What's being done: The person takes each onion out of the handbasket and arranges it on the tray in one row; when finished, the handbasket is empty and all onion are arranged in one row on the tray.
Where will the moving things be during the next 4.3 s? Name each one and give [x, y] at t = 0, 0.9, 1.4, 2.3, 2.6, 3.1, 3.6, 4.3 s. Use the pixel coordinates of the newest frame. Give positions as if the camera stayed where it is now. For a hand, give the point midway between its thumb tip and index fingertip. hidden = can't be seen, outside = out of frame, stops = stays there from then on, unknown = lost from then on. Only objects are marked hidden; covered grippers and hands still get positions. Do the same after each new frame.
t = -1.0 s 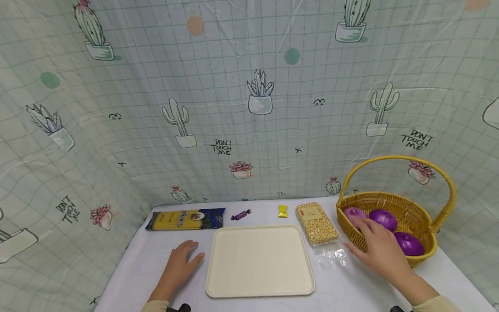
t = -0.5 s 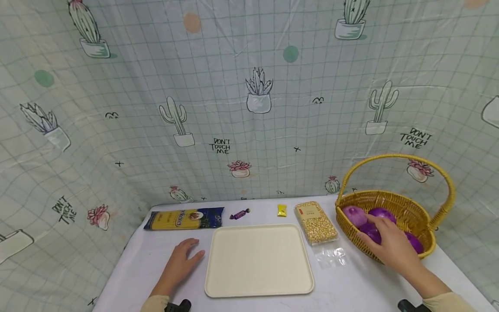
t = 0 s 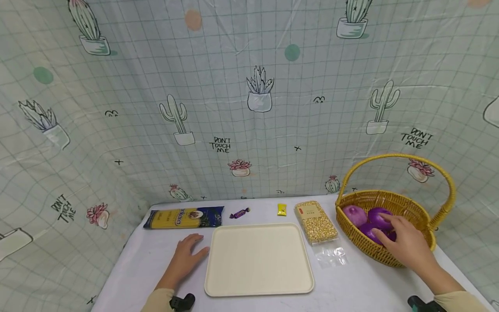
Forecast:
purple onion: [406, 242] [406, 242] [406, 242] [400, 240] [400, 240] [399, 239] [399, 237] [398, 234]
right hand: [375, 222] [393, 227] [395, 234] [395, 238] [395, 237] [395, 235] [396, 233] [396, 230]

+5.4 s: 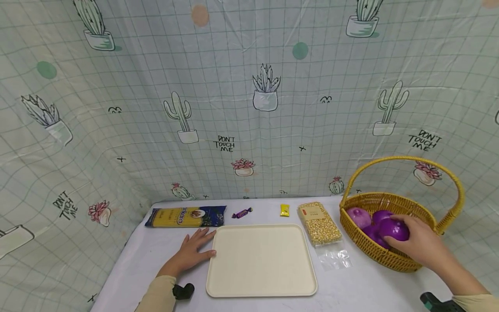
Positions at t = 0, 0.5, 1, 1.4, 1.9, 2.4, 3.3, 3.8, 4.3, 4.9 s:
purple onion: [393, 230] [382, 229] [369, 230] [358, 232] [342, 236] [326, 239] [303, 242] [295, 242] [284, 240] [267, 240]
right hand: [388, 225] [375, 226] [363, 228] [353, 229] [337, 233] [322, 236] [300, 239] [291, 239] [281, 239] [264, 238]

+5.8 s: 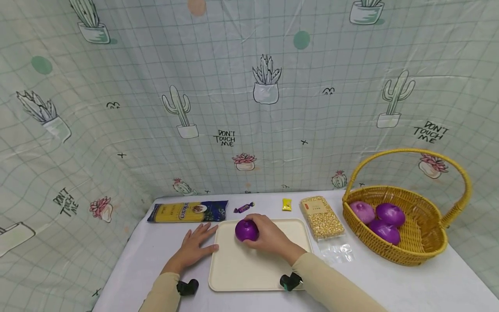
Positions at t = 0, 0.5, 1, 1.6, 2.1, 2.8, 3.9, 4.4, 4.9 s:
purple onion: [246, 231] [237, 229] [231, 228] stops
right hand: [247, 229] [236, 228] [232, 226] [231, 225] [231, 225] [234, 224] [240, 226] [245, 229] [248, 231]

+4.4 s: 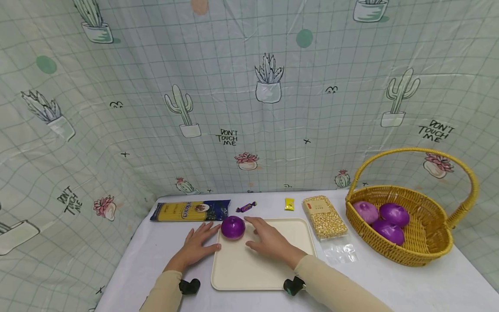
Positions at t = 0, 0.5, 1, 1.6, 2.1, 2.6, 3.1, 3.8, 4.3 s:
right hand: [248, 228] [250, 231] [255, 235] [269, 233] [281, 232] [297, 233] [310, 229] [329, 223] [349, 218]

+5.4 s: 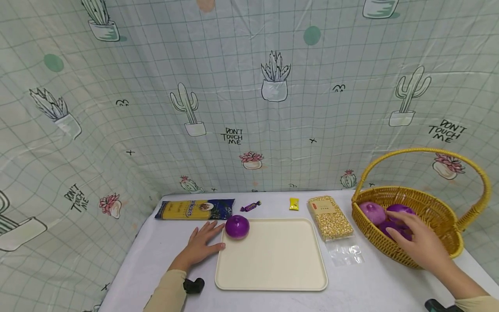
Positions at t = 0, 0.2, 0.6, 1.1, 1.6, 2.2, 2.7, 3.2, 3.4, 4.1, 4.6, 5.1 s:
purple onion: [394, 231] [394, 231] [394, 231] [394, 231] [394, 232] [395, 232] [396, 231] [399, 227] [398, 226] [396, 221] [392, 221] [384, 223]
right hand: [385, 220] [388, 222] [395, 223] [396, 224] [391, 225] [391, 226] [393, 225] [395, 222] [396, 220] [394, 217] [388, 216] [380, 219]

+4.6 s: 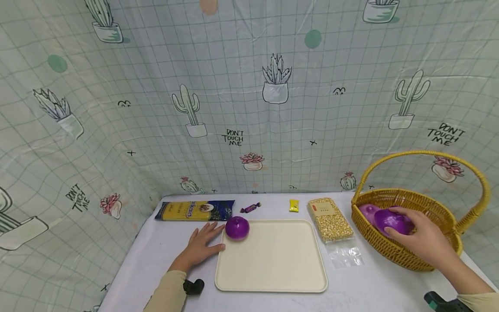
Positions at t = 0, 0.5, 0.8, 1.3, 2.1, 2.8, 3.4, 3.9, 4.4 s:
purple onion: [391, 223] [384, 224] [377, 226] [361, 230] [337, 237] [319, 241] [306, 240] [296, 237] [285, 233]
right hand: [388, 218] [379, 221] [372, 223] [356, 226] [331, 232] [315, 237] [301, 237] [292, 234] [281, 231]

